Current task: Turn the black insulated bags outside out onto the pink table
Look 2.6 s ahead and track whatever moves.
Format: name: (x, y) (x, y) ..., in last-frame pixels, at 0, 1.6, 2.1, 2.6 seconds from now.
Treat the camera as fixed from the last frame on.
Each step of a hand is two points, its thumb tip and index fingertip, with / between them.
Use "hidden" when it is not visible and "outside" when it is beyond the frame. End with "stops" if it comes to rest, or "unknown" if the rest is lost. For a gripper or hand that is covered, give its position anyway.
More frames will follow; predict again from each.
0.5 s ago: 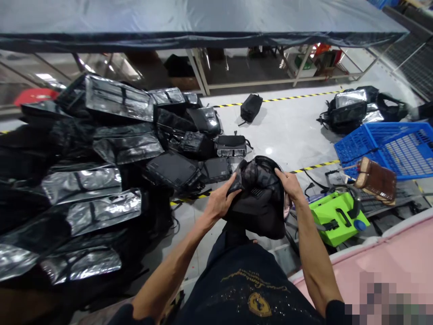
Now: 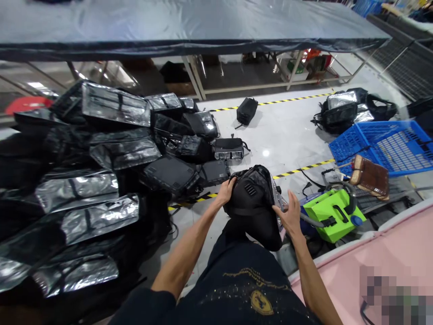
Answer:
black camouflage insulated bag: (254, 205) (238, 194) (277, 252) outside
left hand: (235, 177)/(235, 186) (199, 178)/(200, 191) unknown
right hand: (274, 205)/(287, 191) (284, 181)/(273, 189) unknown

